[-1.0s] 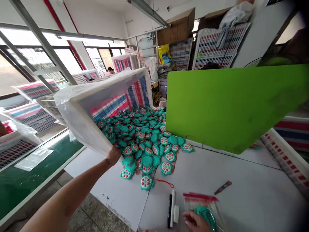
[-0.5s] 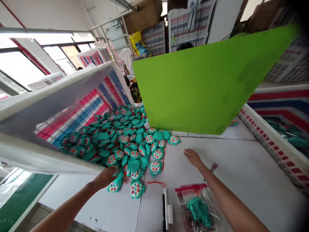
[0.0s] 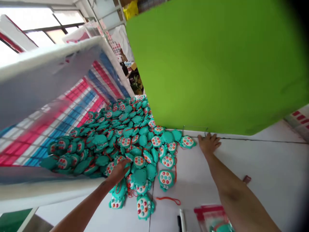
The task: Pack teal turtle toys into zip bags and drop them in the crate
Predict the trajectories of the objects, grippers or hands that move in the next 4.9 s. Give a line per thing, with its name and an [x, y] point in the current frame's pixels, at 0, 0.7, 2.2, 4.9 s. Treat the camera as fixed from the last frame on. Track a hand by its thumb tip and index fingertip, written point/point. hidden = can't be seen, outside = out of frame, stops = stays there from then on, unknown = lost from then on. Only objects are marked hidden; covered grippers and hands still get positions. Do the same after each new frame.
left hand: [128, 166]/[131, 162] [154, 151]/[149, 141] unknown

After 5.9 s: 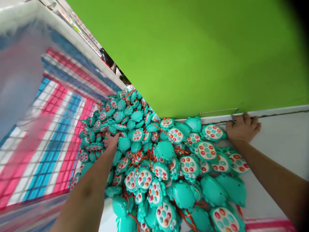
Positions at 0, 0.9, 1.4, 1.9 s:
pile of teal turtle toys: [152, 161] [157, 171] hidden hidden
left hand: [120, 132]/[107, 133] [149, 115]/[148, 117] unknown
right hand: [231, 120]/[235, 115] [225, 125]/[226, 120] [221, 125]/[222, 121] [221, 126]/[223, 121]

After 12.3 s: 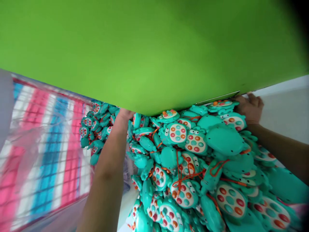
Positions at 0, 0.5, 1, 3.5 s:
pile of teal turtle toys: hidden [190, 169] [206, 180] [192, 196]
right hand: [234, 105]/[231, 100] [233, 104]/[231, 101] [231, 104]/[231, 101] outside

